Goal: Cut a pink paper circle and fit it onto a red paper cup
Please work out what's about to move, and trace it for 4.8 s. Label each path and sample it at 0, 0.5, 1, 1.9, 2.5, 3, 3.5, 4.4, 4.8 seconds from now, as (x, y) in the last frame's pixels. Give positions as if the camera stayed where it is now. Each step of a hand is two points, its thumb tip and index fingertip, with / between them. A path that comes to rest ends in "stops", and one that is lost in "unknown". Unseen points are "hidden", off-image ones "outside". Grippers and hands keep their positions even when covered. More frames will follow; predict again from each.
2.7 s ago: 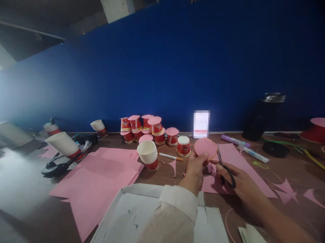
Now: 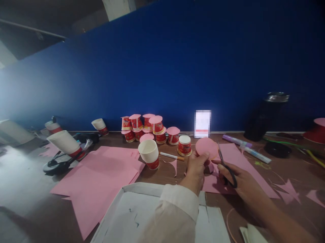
left hand: (212, 151)/(205, 150) (212, 151)/(204, 150) (211, 150)/(204, 150) (208, 149)/(202, 149) (206, 148)/(201, 150) (207, 147)/(203, 151) stops

